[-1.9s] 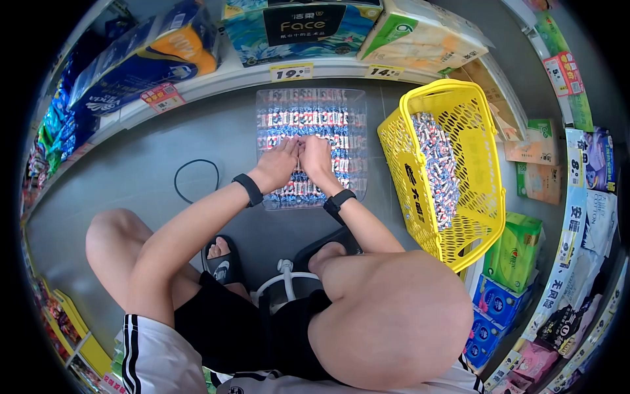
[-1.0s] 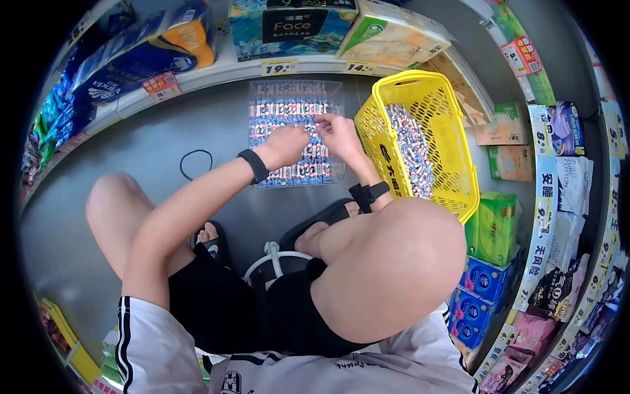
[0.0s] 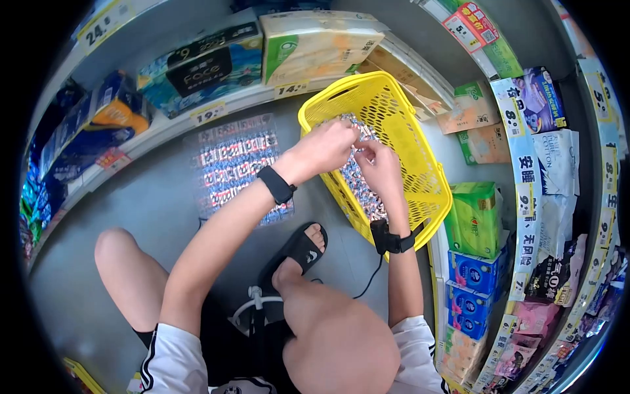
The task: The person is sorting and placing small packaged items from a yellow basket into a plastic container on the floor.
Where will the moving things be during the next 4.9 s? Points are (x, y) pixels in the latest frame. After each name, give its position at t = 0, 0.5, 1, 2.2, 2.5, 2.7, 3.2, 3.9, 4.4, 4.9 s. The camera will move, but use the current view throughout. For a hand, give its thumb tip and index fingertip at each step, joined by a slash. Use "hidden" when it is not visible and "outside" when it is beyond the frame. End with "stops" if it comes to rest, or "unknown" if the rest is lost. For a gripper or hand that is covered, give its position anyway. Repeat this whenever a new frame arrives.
small blue-and-white wrapped candy: hidden hidden hidden hidden hidden hidden (367, 167) (315, 172) (238, 191) (222, 192)
left hand: (346, 140)/(351, 138) (361, 156)/(358, 156) (357, 156)/(354, 151) (342, 164)/(343, 158) (338, 165)/(343, 162) (340, 165)/(346, 162) (361, 169)/(360, 165) (305, 174)/(318, 161) (233, 194)/(237, 183) (216, 195)/(217, 185)
right hand: (359, 153)/(358, 144) (374, 165)/(377, 159) (362, 166)/(363, 160) (340, 174)/(343, 172) (339, 172)/(342, 173) (343, 170)/(345, 172) (357, 171)/(356, 169) (316, 175)/(315, 163) (242, 191)/(242, 181) (226, 194)/(225, 185)

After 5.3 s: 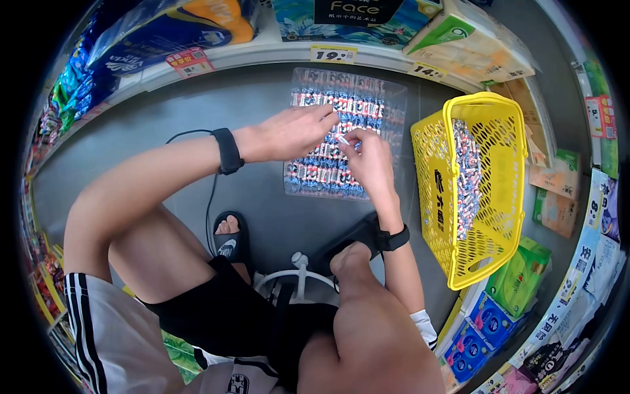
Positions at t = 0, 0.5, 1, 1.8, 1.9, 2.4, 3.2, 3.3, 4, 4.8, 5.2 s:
small blue-and-white wrapped candy: (344, 141) (340, 129) (333, 127) (333, 127) (335, 127) hidden hidden hidden hidden hidden hidden
left hand: (318, 134)/(331, 121) (298, 154)/(324, 130) (298, 153)/(326, 126) (305, 152)/(329, 128) (311, 151)/(329, 129) (303, 155)/(325, 131) (378, 190)/(386, 177) (398, 195)/(407, 184) (476, 180)/(474, 177) (439, 166)/(433, 158) (441, 170)/(434, 161)
right hand: (341, 144)/(347, 138) (340, 134)/(346, 131) (336, 129)/(339, 122) (340, 131)/(337, 122) (341, 131)/(337, 122) (335, 130)/(332, 121) (411, 169)/(409, 147) (434, 177)/(434, 157) (477, 189)/(479, 181) (434, 177)/(434, 170) (430, 171)/(434, 165)

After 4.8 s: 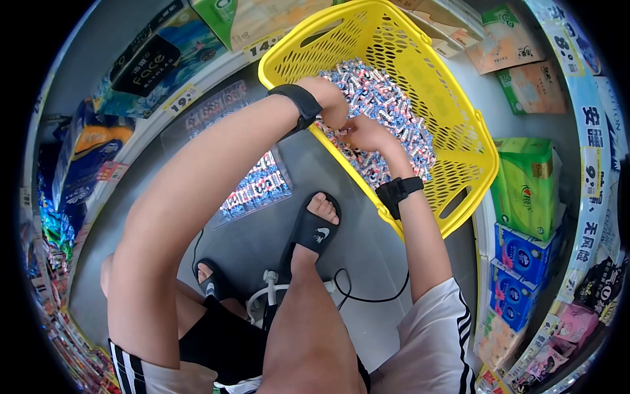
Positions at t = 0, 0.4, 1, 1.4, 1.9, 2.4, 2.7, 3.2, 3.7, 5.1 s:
small blue-and-white wrapped candy: hidden hidden hidden hidden (361, 123) (351, 113) (330, 109) (250, 132) (193, 160) (228, 150)
left hand: (329, 123)/(325, 119) (333, 127)/(328, 121) (343, 122)/(336, 115) (336, 124)/(331, 118) (337, 117)/(338, 119) (328, 110)/(334, 109) (309, 104)/(320, 98) (241, 140)/(239, 125) (186, 168)/(187, 154) (217, 183)/(224, 156)
right hand: (340, 136)/(342, 128) (330, 133)/(338, 123) (335, 135)/(341, 131) (340, 125)/(343, 127) (345, 126)/(341, 121) (342, 119)/(340, 115) (332, 114)/(337, 108) (256, 141)/(265, 126) (201, 163)/(206, 153) (230, 152)/(235, 150)

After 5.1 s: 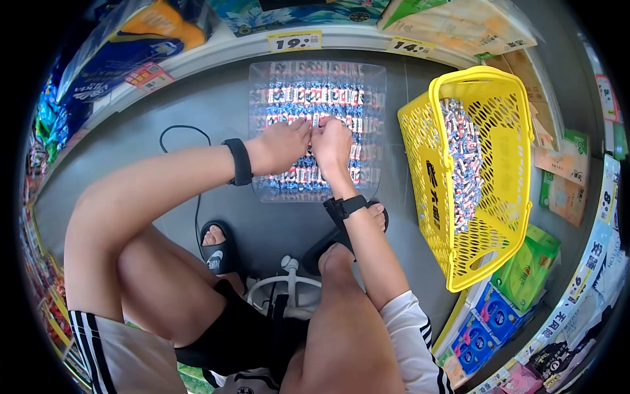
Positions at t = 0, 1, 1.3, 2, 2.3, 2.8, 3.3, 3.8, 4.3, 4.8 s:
yellow shopping basket: (469, 172) (469, 172) (469, 172) (478, 182) (479, 184) (471, 177) (465, 174) (468, 177) (466, 184) (468, 187)
left hand: (287, 152)/(308, 126) (301, 158)/(307, 140) (338, 171)/(340, 149) (418, 207)/(460, 195) (423, 216)/(457, 198) (420, 183)/(437, 145) (438, 211)/(441, 146) (440, 191)/(453, 133) (443, 158)/(466, 114) (432, 163)/(463, 126)
right hand: (318, 126)/(322, 126) (326, 143)/(332, 131) (365, 183)/(370, 163) (449, 267)/(459, 260) (450, 269)/(452, 269) (420, 251)/(427, 249) (493, 239)/(510, 229) (493, 253)/(493, 253) (463, 269)/(464, 266) (455, 274)/(453, 271)

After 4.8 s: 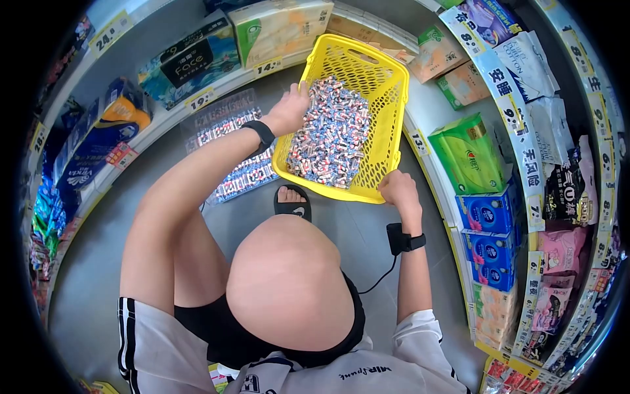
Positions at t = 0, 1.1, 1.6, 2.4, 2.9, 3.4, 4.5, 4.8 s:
left hand: (296, 116)/(301, 84) (341, 112)/(333, 101) (346, 99)/(333, 84) (338, 87)/(332, 85) (335, 92)/(330, 95) (337, 92)/(332, 92) (339, 136)/(331, 128) (341, 137)/(324, 143)
right hand: (387, 186)/(385, 187) (351, 116)/(355, 107) (348, 95)/(356, 90) (341, 89)/(350, 93) (337, 92)/(339, 100) (339, 94)/(342, 102) (339, 135)/(335, 137) (338, 153)/(335, 151)

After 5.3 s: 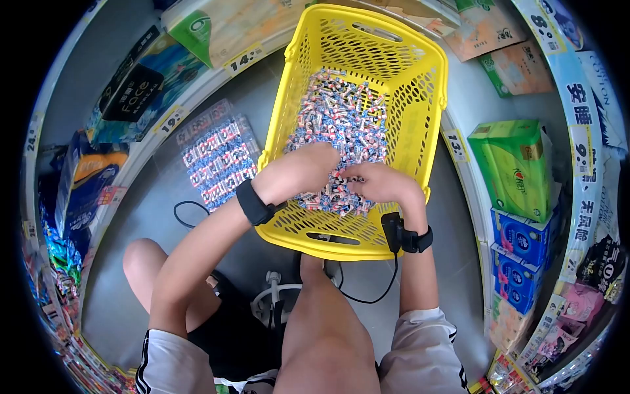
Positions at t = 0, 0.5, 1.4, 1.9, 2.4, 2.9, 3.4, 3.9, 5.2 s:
small blue-and-white wrapped candy: hidden hidden hidden hidden hidden hidden hidden (293, 211) (181, 212)
left hand: (314, 169)/(324, 166) (286, 149)/(301, 115) (275, 150)/(282, 134) (278, 151)/(285, 135) (343, 167)/(346, 163) (352, 163)/(349, 158) (344, 166)/(343, 164) (276, 202)/(278, 196) (176, 202)/(181, 204)
right hand: (351, 182)/(344, 175) (405, 172)/(397, 149) (427, 181)/(427, 157) (420, 183)/(425, 159) (355, 182)/(353, 162) (363, 190)/(347, 173) (364, 188)/(348, 175) (298, 212)/(292, 202) (187, 217)/(180, 212)

